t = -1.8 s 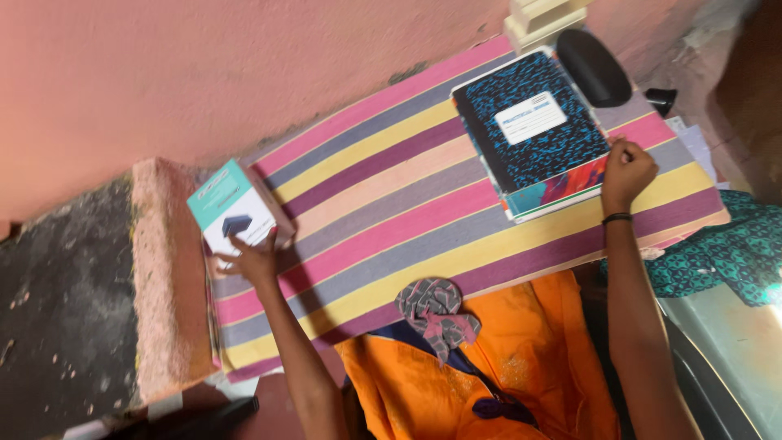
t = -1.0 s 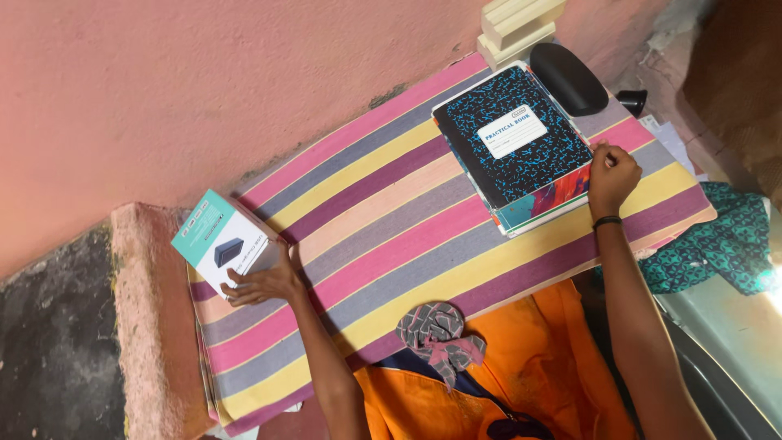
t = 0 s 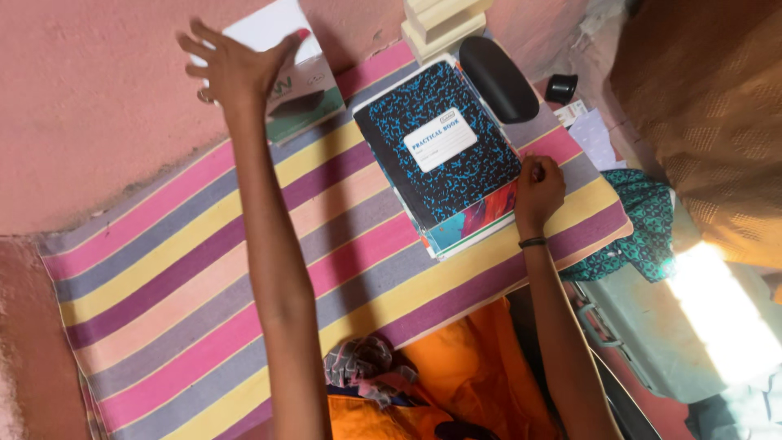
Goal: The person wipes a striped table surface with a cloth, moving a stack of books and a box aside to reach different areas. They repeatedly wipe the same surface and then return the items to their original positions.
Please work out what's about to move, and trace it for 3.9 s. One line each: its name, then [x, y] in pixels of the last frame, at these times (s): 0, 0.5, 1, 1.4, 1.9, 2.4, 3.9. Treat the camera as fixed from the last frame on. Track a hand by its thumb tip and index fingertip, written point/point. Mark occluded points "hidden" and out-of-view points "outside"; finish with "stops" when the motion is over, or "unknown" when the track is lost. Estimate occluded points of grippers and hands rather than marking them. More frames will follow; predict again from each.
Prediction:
white and teal charger box: [281, 71] [314, 55] [380, 34] [383, 30] [373, 46] [373, 46] [363, 22]
left hand: [298, 53]/[197, 26] [307, 86]/[248, 6] [362, 49]/outside [374, 54]/outside [399, 175]/[386, 160] [407, 174]/[384, 157] [382, 94]/[329, 54]
right hand: [529, 154]/[528, 166] [546, 150]/[546, 157] [548, 152]/[547, 158] [545, 157]/[545, 162] [541, 154]/[542, 149] [526, 154]/[531, 148] [530, 143]/[534, 141]

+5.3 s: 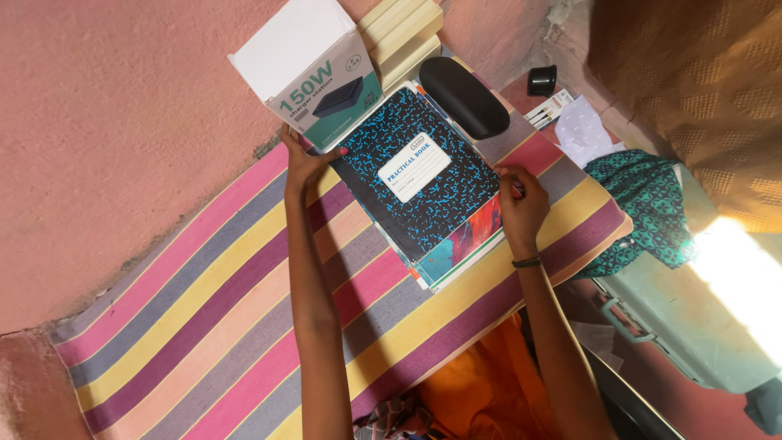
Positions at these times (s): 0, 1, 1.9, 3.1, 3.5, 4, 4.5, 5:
white and teal charger box: [312, 71] [331, 103] stops
grey and pink checked cloth: [393, 419] [393, 419] [365, 400] [247, 315] [236, 277] [220, 211] [267, 252] [382, 363]
left hand: [344, 151]/[291, 117] [215, 406]/[182, 403] outside outside outside outside outside outside
right hand: [506, 172]/[502, 169] [498, 233]/[489, 233] [381, 364]/[357, 352] [255, 347]/[254, 310] [235, 300]/[242, 271] [209, 216]/[216, 185] [294, 261]/[282, 239] [399, 408]/[388, 357]

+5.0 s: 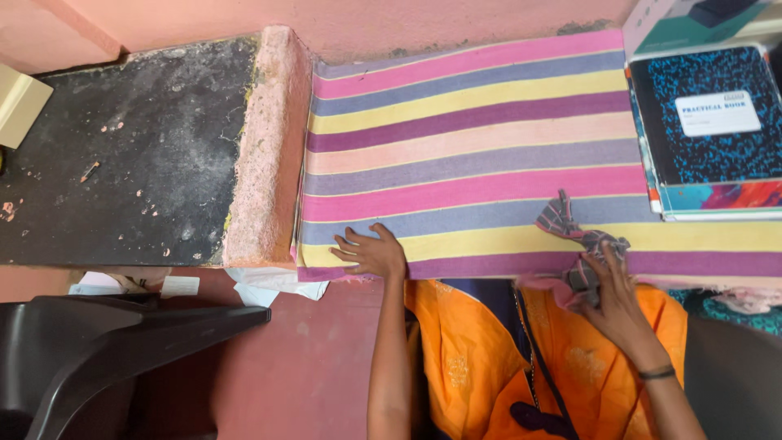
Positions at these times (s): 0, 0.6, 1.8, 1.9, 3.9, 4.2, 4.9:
grey and pink checked cloth: [582, 254] [570, 210] [566, 177] [566, 138] [420, 75] [316, 139] [367, 113]
right hand: [565, 297]/[586, 255] [540, 170]/[538, 154] [555, 184]/[577, 148] [557, 137]/[579, 108] [398, 88]/[395, 81] [313, 152]/[304, 143] [504, 46]/[516, 26]

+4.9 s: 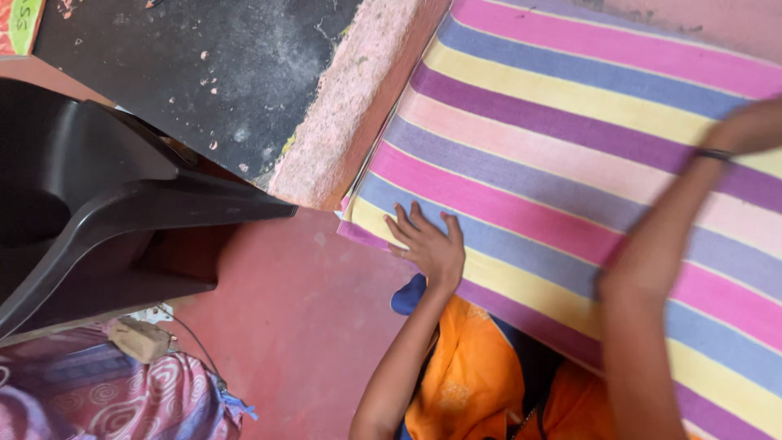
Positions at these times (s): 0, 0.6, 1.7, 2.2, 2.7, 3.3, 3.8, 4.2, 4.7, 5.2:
grey and pink checked cloth: [500, 77] [576, 74] [638, 176] [557, 214] [742, 326] outside [732, 321] [443, 249] [722, 250] [403, 228]
left hand: [447, 216]/[411, 205] [449, 223]/[414, 214] [441, 220]/[438, 210] [441, 227]/[447, 220] [437, 220]/[430, 216] [452, 213]/[451, 215] [406, 245]/[400, 247] [414, 251]/[402, 251] [415, 239]/[402, 237] [409, 238]/[399, 235]
right hand: [733, 58]/[774, 36] [595, 100]/[585, 67] [638, 194]/[631, 178] [539, 238]/[543, 218] [718, 355]/[717, 331] [769, 370]/outside [696, 324]/[709, 314] [468, 289]/[444, 273] [697, 288]/[712, 246] [425, 269]/[407, 250]

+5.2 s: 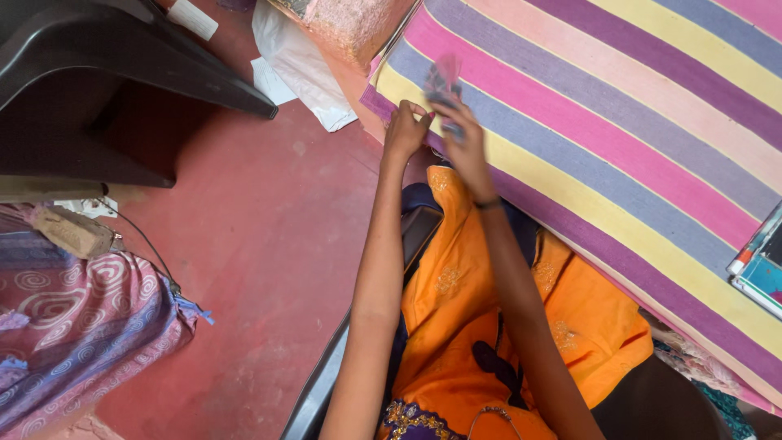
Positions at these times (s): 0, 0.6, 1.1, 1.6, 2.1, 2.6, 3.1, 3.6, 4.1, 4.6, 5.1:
grey and pink checked cloth: [444, 83] [656, 204] [563, 247] [692, 261] [712, 150] [689, 81] [676, 38] outside outside outside [424, 59]
left hand: [430, 115]/[418, 112] [430, 99]/[414, 100] [435, 107]/[414, 102] [456, 122]/[434, 114] [455, 113]/[432, 109] [453, 109]/[428, 108] [461, 108]/[437, 107] [449, 102]/[427, 98] [453, 96]/[429, 94] [403, 63]/[390, 62] [357, 71]/[362, 67]
right hand: [453, 136]/[442, 109] [595, 224]/[618, 206] [592, 275]/[593, 265] [626, 274]/[649, 265] [679, 181]/[717, 172] [660, 95]/[676, 75] [666, 70]/[689, 35] [615, 11]/outside outside [489, 9]/outside [433, 65]/[423, 46]

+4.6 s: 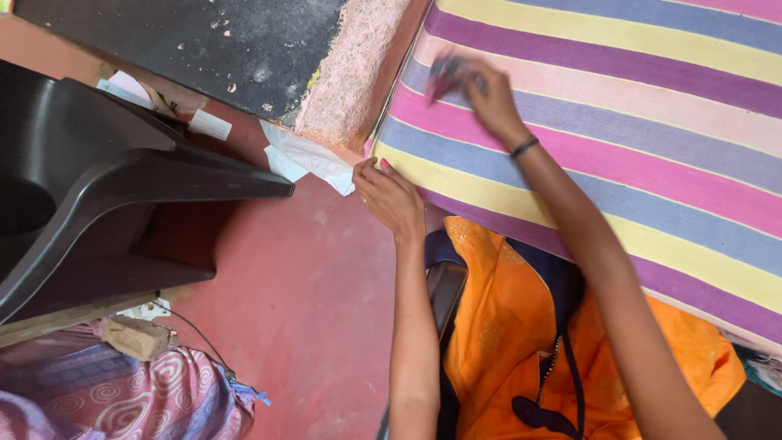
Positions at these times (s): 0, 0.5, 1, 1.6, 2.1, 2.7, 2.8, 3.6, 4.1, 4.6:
grey and pink checked cloth: [450, 77] [404, 151] [449, 120] [531, 127] [550, 169] [704, 25] [615, 10] outside [403, 89] outside
left hand: [385, 163]/[374, 162] [345, 182]/[350, 175] [362, 174]/[365, 167] [365, 171]/[371, 167] [414, 167]/[410, 158] [439, 185]/[422, 147] [438, 185]/[422, 146] [436, 182]/[419, 146] [421, 175]/[385, 145] [383, 171]/[380, 158]
right hand: [453, 90]/[444, 84] [414, 154]/[401, 141] [467, 126]/[451, 125] [555, 137]/[533, 129] [593, 168]/[581, 153] [683, 16]/[676, 12] outside outside [426, 109]/[410, 97] outside

